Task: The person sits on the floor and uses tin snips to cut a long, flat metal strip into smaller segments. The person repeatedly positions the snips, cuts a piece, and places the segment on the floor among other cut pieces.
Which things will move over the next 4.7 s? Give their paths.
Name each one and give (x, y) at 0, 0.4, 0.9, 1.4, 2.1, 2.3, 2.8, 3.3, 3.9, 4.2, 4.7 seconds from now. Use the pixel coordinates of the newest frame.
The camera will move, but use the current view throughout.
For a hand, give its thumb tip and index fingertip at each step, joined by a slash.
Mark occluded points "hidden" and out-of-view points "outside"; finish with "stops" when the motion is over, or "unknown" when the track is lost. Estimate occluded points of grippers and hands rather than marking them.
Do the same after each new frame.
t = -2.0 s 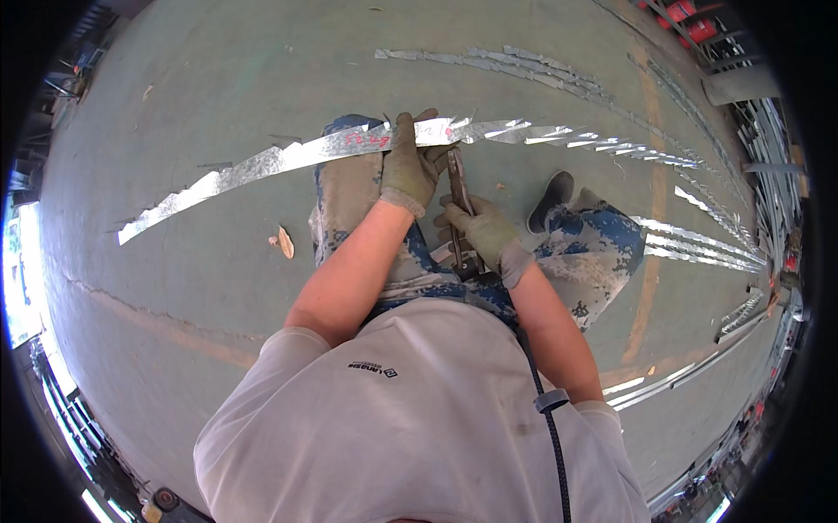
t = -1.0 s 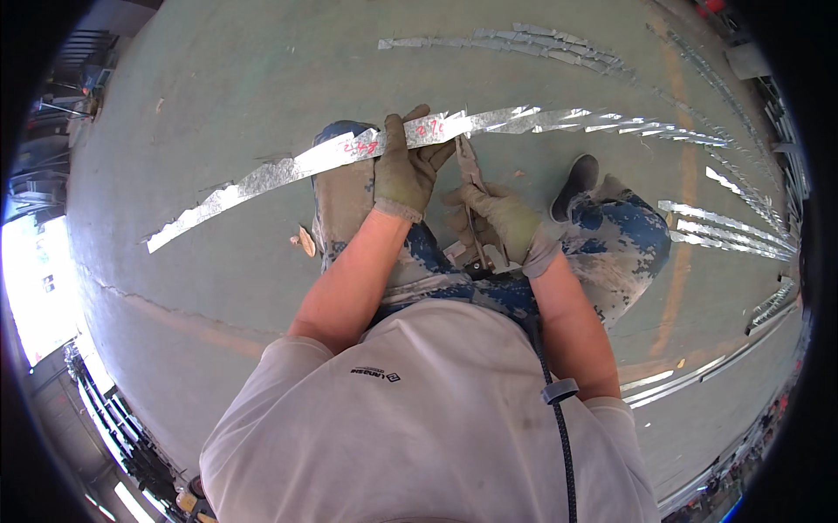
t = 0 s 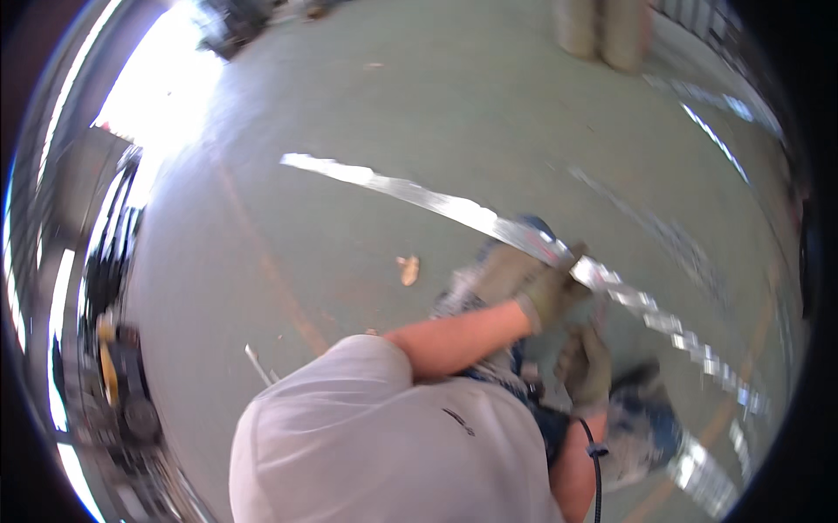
long notched metal strip with red markings: (589, 272) (596, 263) (591, 253) (588, 247) (589, 250) (589, 250) (589, 252) (587, 250) (593, 247) stops
metal snips: (592, 333) (604, 334) (600, 326) (556, 304) (554, 288) (554, 289) (553, 290) (553, 283) (554, 289) stops
left hand: (576, 263)/(589, 259) (559, 238)/(569, 224) (536, 189)/(566, 209) (541, 195)/(567, 210) (547, 200)/(573, 216) (546, 199)/(571, 216) (543, 202)/(568, 216) (540, 201)/(560, 214) (542, 197)/(565, 209) (550, 200)/(572, 213) (550, 198)/(572, 210)
right hand: (591, 330)/(571, 332) (606, 330)/(587, 326) (598, 320)/(578, 311) (544, 303)/(538, 300) (540, 284)/(535, 291) (540, 283)/(532, 294) (541, 289)/(529, 298) (549, 290)/(529, 297) (541, 291)/(535, 286) (544, 287)/(540, 288) (546, 284)/(539, 284)

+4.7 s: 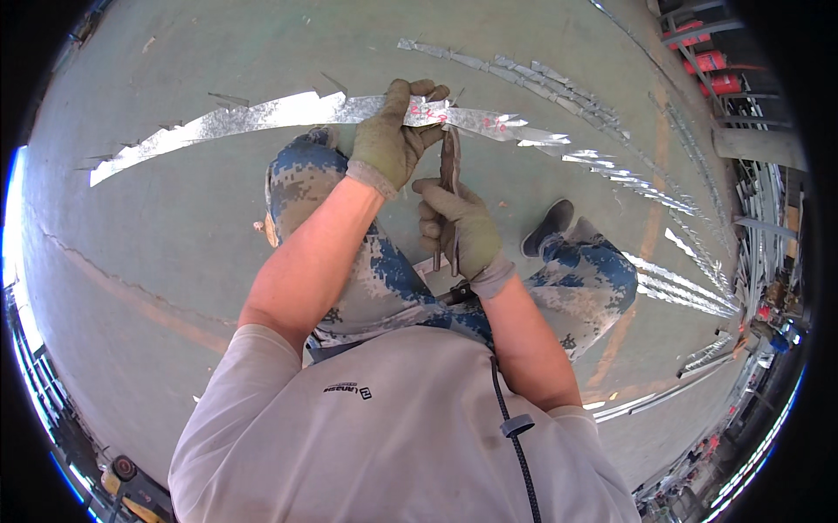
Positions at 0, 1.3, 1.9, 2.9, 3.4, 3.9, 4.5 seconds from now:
long notched metal strip with red markings: (477, 122) (472, 129) (460, 118) (458, 99) (451, 79) (466, 75) (466, 76)
metal snips: (450, 183) (479, 173) (444, 223) (413, 274) (349, 256) (366, 230) (380, 215)
small low metal stool: (456, 290) (456, 290) (448, 280) (396, 292) (381, 269) (374, 269) hidden
left hand: (395, 83)/(428, 87) (440, 95)/(452, 94) (402, 89)/(422, 88) (389, 59)/(416, 63) (395, 42)/(413, 44) (411, 42)/(427, 44) (418, 43)/(433, 46)
right hand: (431, 186)/(420, 186) (471, 194)/(485, 185) (437, 236)/(435, 228) (392, 293)/(395, 294) (336, 276)/(343, 281) (355, 243)/(362, 247) (365, 232)/(372, 225)

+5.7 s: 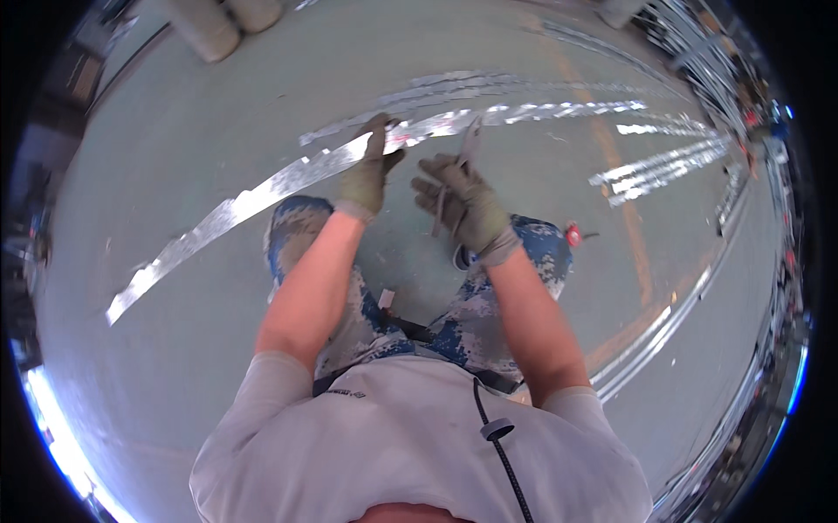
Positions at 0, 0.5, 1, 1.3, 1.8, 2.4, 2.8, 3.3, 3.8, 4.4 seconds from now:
long notched metal strip with red markings: (419, 131) (412, 125) (411, 117) (397, 133) (397, 133) (396, 136) (398, 139) stops
metal snips: (460, 163) (456, 135) (458, 127) (460, 148) (381, 202) (382, 197) (378, 198) (377, 205) (369, 203) (381, 202)
left hand: (396, 149)/(389, 117) (392, 144)/(387, 122) (293, 141)/(324, 132) (307, 141)/(333, 134) (307, 143)/(336, 134) (310, 144)/(340, 136) (312, 148)/(340, 141) (312, 154)/(336, 147) (311, 156)/(331, 149) (318, 150)/(338, 143)
right hand: (451, 166)/(437, 158) (448, 130)/(434, 124) (448, 120)/(437, 115) (449, 150)/(435, 143) (373, 219)/(372, 210) (377, 212)/(375, 211) (370, 209)/(376, 220) (367, 217)/(372, 231) (363, 216)/(355, 232) (370, 209)/(369, 219)

